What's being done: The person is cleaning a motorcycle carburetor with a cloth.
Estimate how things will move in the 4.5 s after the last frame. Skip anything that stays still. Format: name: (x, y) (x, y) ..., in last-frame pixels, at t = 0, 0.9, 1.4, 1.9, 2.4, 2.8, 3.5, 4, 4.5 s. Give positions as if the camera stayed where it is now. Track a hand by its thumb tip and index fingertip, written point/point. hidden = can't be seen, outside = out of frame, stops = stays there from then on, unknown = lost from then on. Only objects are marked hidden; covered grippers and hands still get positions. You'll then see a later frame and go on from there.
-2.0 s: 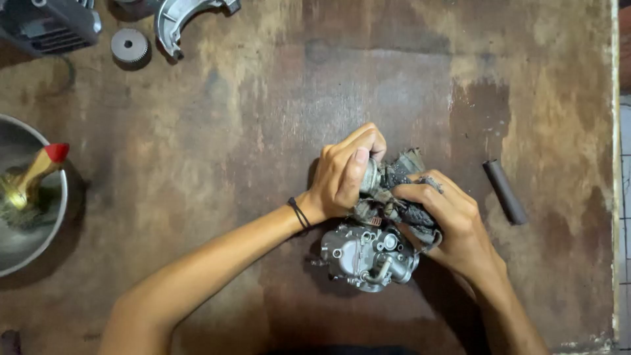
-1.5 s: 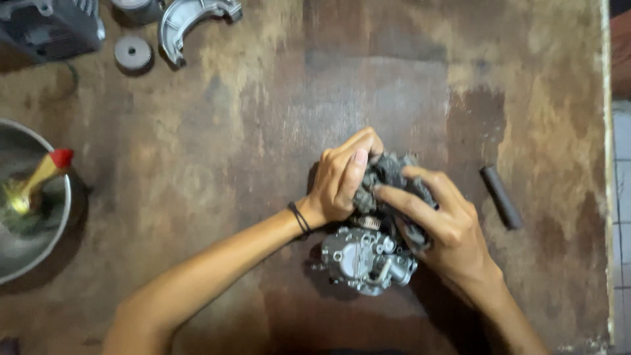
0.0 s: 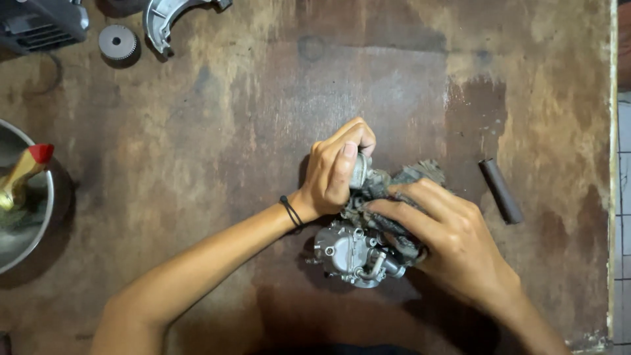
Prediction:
silver metal carburetor: (357, 243) (364, 238) (362, 237) (365, 240) (365, 235) (363, 232) (371, 261) (369, 235) (375, 226)
dirty grey cloth: (392, 197) (388, 187) (383, 184) (387, 185) (383, 165) (415, 188) (462, 245) (407, 211) (417, 192)
left hand: (350, 144)/(356, 156) (346, 145)/(357, 152) (345, 142)/(356, 148) (345, 143)/(354, 153) (347, 142)/(361, 150) (345, 142)/(356, 152) (468, 226)/(413, 169) (481, 194)/(442, 142) (430, 147)/(427, 172)
right hand: (389, 233)/(376, 204) (386, 197)/(387, 171) (371, 205)/(378, 164) (383, 200)/(380, 171) (375, 141)/(383, 156) (397, 193)/(396, 178) (462, 247)/(474, 210) (385, 209)/(392, 195) (398, 187)/(407, 180)

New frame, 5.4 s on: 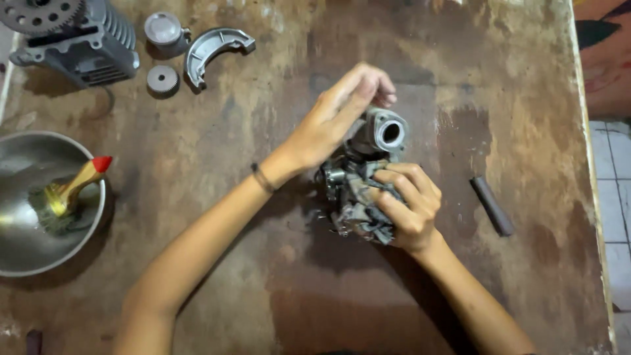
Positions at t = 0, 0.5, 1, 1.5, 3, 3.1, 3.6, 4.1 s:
silver metal carburetor: (363, 173) (354, 172) (336, 167) (339, 176) (346, 182) (344, 184) (343, 180) (348, 181)
dirty grey cloth: (371, 207) (392, 179) (383, 175) (363, 217) (389, 214) (388, 212) (386, 193) (388, 200)
left hand: (369, 84)/(388, 95) (368, 240)/(346, 150) (351, 208)/(315, 144) (339, 224)/(309, 170) (348, 225)/(314, 173) (348, 225)/(314, 174) (348, 224)/(313, 171) (347, 225)/(316, 164)
right hand: (355, 209)/(372, 186) (367, 174)/(395, 168) (385, 190)/(373, 150) (365, 224)/(354, 210) (383, 176)/(388, 181) (384, 173)/(380, 184) (389, 204)/(388, 176) (396, 169)/(380, 176)

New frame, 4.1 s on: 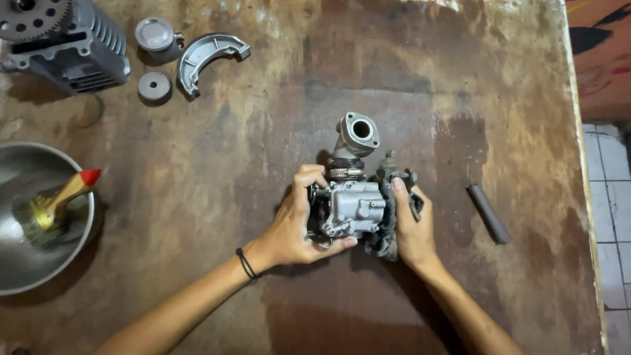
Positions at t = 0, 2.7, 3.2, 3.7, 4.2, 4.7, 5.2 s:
silver metal carburetor: (351, 195) (344, 208) (343, 194) (365, 184) (361, 180) (361, 185) (347, 189)
dirty grey cloth: (390, 212) (362, 178) (372, 199) (359, 240) (352, 271) (382, 269) (390, 187)
right hand: (398, 181)/(382, 187) (364, 207)/(374, 153) (369, 217)/(369, 198) (367, 267)/(359, 246) (357, 261)/(363, 228) (381, 282)/(384, 240) (382, 192)/(385, 158)

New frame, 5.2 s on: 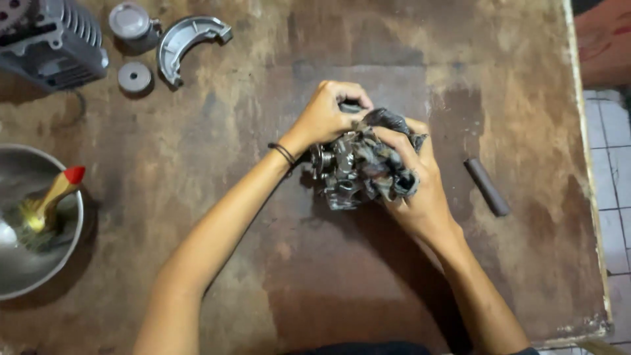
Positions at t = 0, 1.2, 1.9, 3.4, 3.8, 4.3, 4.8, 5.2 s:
silver metal carburetor: (343, 166) (361, 160) stops
dirty grey cloth: (385, 160) (392, 209) (387, 243) (358, 234) (353, 235) (354, 240) (352, 226) (362, 230)
left hand: (370, 116)/(369, 109) (374, 103)/(371, 112) (372, 101)/(370, 111) (369, 104)/(368, 115) stops
right hand: (377, 165)/(378, 129) (385, 228)/(392, 201) (381, 247)/(388, 215) (365, 263)/(375, 198) (359, 261)/(371, 202) (366, 271)/(371, 205) (363, 255)/(372, 199) (367, 248)/(380, 199)

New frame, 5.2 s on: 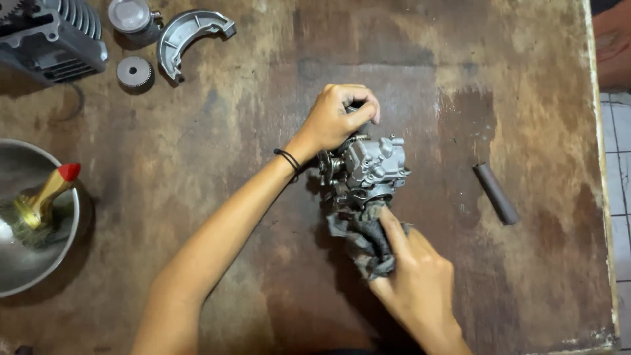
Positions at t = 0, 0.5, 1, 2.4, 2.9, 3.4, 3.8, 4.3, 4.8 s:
dirty grey cloth: (364, 240) (361, 269) (335, 274) (354, 252) (353, 273) (360, 249) (372, 238) (365, 254) (357, 234)
right hand: (369, 258)/(384, 208) (355, 276)/(360, 231) (323, 287)/(339, 229) (338, 268)/(348, 220) (341, 280)/(348, 227) (351, 270)/(367, 202) (378, 264)/(382, 205) (367, 269)/(378, 214) (367, 256)/(376, 202)

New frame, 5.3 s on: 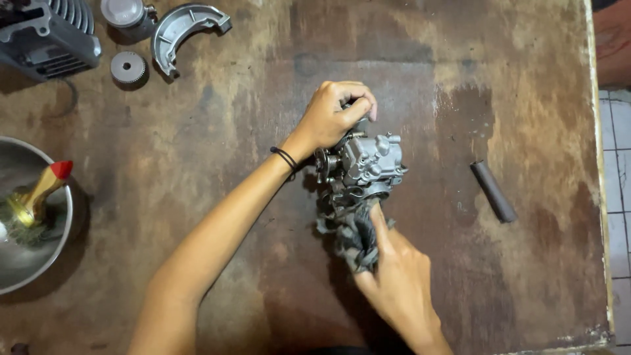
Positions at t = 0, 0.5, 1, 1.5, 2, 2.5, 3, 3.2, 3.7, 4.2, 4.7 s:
silver metal carburetor: (364, 164) (360, 164) (362, 165) (367, 166) (367, 167) (365, 166) (366, 165) (364, 166) (357, 163) (356, 168) (348, 164)
dirty grey cloth: (356, 235) (364, 234) (356, 236) (354, 233) (356, 236) (355, 232) (355, 228) (360, 239) (353, 257) (348, 227) (364, 247)
left hand: (369, 102)/(369, 115) (368, 102)/(367, 115) (368, 104)/(368, 118) (369, 104)/(369, 118) (369, 105)/(368, 120) (368, 106)/(368, 118) (368, 106)/(368, 120) (368, 107)/(366, 120) (362, 106)/(362, 118) (360, 111)/(359, 123) (367, 116)/(350, 120)
right hand: (353, 262)/(370, 200) (364, 249)/(373, 204) (355, 252)/(372, 203) (351, 250)/(379, 199) (356, 247)/(378, 196) (356, 252)/(375, 201) (353, 239)/(373, 203) (355, 246)/(375, 208) (355, 278)/(373, 220) (352, 246)/(364, 204) (364, 270)/(383, 226)

